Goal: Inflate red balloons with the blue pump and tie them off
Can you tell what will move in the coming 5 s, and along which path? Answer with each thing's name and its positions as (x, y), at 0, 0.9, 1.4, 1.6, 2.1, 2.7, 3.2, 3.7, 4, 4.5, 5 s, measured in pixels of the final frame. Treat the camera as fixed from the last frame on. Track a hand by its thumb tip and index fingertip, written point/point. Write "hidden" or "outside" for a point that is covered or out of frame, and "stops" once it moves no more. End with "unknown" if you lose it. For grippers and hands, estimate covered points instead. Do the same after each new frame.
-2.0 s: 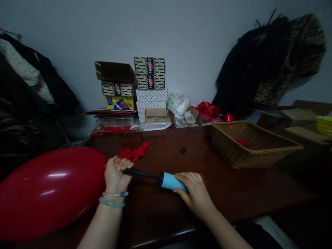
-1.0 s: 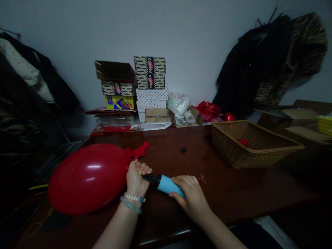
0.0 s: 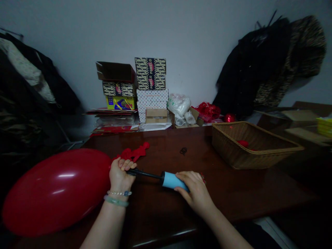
inflated red balloon: (58, 192) (87, 175) (91, 176) (94, 175) (87, 177) (67, 177) (79, 165) (94, 162) (121, 148) (137, 151) (134, 152)
blue hand pump: (172, 181) (170, 183) (169, 186) (169, 186) (168, 189) (169, 187) (188, 177) (217, 160) (215, 166) (215, 169) (223, 173)
left hand: (124, 157)/(119, 168) (139, 159)/(135, 170) (139, 158)/(137, 170) (138, 158)/(137, 170) (135, 158)/(139, 170) (129, 157)/(140, 166) (124, 157)/(129, 171) (143, 158)/(143, 175) (152, 161)/(149, 177) (156, 165)/(153, 179) (171, 170)/(167, 187)
right hand: (177, 187)/(176, 176) (172, 191)/(173, 180) (171, 194)/(172, 181) (171, 198)/(170, 180) (170, 200)/(169, 181) (172, 199)/(171, 180) (189, 184)/(189, 172) (218, 164)/(221, 155) (218, 169)/(219, 161) (217, 173)/(219, 165) (187, 181)/(183, 178)

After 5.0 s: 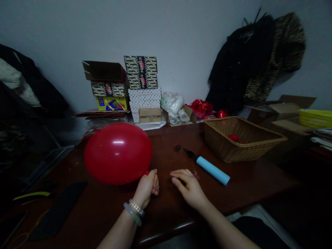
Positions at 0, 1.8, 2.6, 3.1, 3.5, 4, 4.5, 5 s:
inflated red balloon: (118, 154) (163, 155) (147, 204) (149, 203) (158, 191) (139, 179) (135, 195) (140, 206)
left hand: (158, 169)/(154, 186) (124, 155)/(126, 161) (131, 171)/(131, 178) (134, 172)/(135, 173) (125, 175)/(131, 176) (101, 161)/(105, 172) (124, 179)/(115, 194) (130, 185)/(122, 201)
right hand: (174, 179)/(171, 175) (176, 166)/(173, 162) (175, 176)/(171, 164) (180, 176)/(176, 166) (192, 166)/(178, 172) (193, 171)/(196, 152) (195, 173)/(196, 173) (197, 168)/(196, 171)

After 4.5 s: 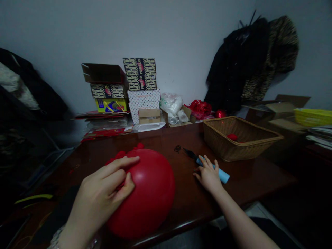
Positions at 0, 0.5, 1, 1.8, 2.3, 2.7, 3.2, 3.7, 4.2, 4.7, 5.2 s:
inflated red balloon: (142, 192) (147, 201) (152, 204) (162, 195) (167, 202) (163, 193) (165, 188) (162, 199) (160, 202) (154, 201) (157, 200)
thin red rubber band: hidden hidden (192, 168) (164, 177) (163, 174) (166, 178) (170, 168) (160, 175) (157, 177) (153, 178) (150, 183)
left hand: (132, 178)/(124, 191) (137, 182)/(131, 197) (144, 184)/(139, 198) (156, 177)/(155, 190) (163, 182)/(161, 198) (167, 188)/(170, 195) (156, 184)/(157, 192) (153, 184)/(154, 197) (153, 187)/(153, 195) (142, 183)/(156, 179) (142, 191)/(147, 195)
right hand: (196, 172)/(196, 172) (198, 167)/(197, 170) (192, 164)/(191, 168) (167, 177)/(168, 180) (167, 170)/(162, 168) (163, 178)/(164, 174) (160, 197)/(165, 152) (155, 191)/(149, 164) (155, 187)/(153, 190) (154, 190)/(146, 190) (155, 188)/(152, 191)

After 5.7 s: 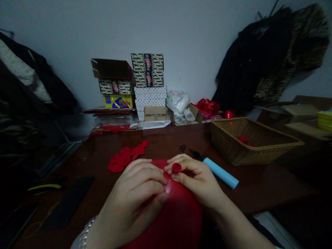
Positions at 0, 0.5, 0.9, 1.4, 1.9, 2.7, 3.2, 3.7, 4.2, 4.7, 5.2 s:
inflated red balloon: (170, 207) (171, 208) (161, 205) (165, 207) (169, 203) (172, 205) stops
thin red rubber band: hidden hidden hidden hidden (163, 167) (170, 168) (175, 169) (178, 177) (176, 165) (175, 171) (171, 177)
left hand: (158, 195)/(164, 199) (158, 194)/(168, 172) (155, 173)/(157, 155) (167, 183)/(170, 174) (163, 176)/(169, 178) (168, 181)/(173, 182) (167, 178)/(171, 182) (164, 175)/(167, 178) (167, 178)/(171, 180) (165, 177)/(169, 177) (166, 180)/(170, 181)
right hand: (172, 177)/(170, 175) (173, 177)/(172, 176) (163, 186)/(164, 194) (170, 177)/(168, 183) (172, 177)/(167, 176) (177, 175)/(164, 171) (182, 170)/(178, 171) (188, 181)/(184, 189) (180, 166)/(174, 158) (177, 176)/(171, 163) (167, 186)/(166, 172)

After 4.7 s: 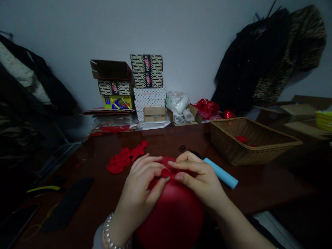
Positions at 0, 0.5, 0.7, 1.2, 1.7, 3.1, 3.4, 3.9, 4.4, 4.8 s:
inflated red balloon: (170, 203) (170, 204) (170, 204) (169, 204) (169, 204) (170, 204) (169, 204) (169, 204) (168, 203) (160, 181)
thin red rubber band: (173, 172) (169, 178) (170, 177) (172, 176) hidden hidden hidden hidden hidden hidden
left hand: (163, 178)/(167, 178) (164, 181)/(168, 182) (164, 179)/(169, 181) (167, 179)/(171, 181) (169, 179)/(170, 178) (168, 180)/(171, 181) (167, 179)/(169, 180) (167, 178)/(169, 173) (163, 177)/(166, 178) (135, 161)/(136, 155)
right hand: (175, 176)/(169, 164) (165, 187)/(163, 172) (166, 182)/(164, 176) (174, 177)/(174, 180) (175, 172)/(171, 173) (179, 163)/(177, 165) (177, 166)/(175, 168) (174, 172)/(172, 174) (171, 178)/(167, 176) (177, 174)/(177, 150)

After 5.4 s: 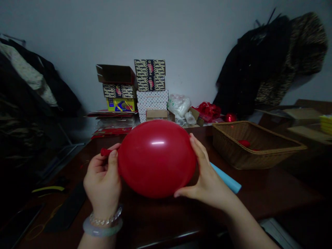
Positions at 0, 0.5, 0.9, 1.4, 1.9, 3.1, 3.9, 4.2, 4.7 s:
inflated red balloon: (157, 158) (161, 158) (151, 166) hidden hidden outside outside stops
left hand: (116, 153)/(116, 149) (120, 153)/(120, 151) (115, 156)/(116, 151) (126, 189)/(76, 153) (238, 188)/(265, 154) (299, 123)/(319, 86) (283, 131)/(293, 101) (283, 138)/(292, 108) (289, 155)/(297, 126)
right hand: (175, 195)/(192, 140) (180, 190)/(193, 141) (180, 199)/(196, 145) (201, 214)/(235, 159) (285, 196)/outside (313, 127)/outside outside (325, 131)/outside (308, 149)/(322, 130)

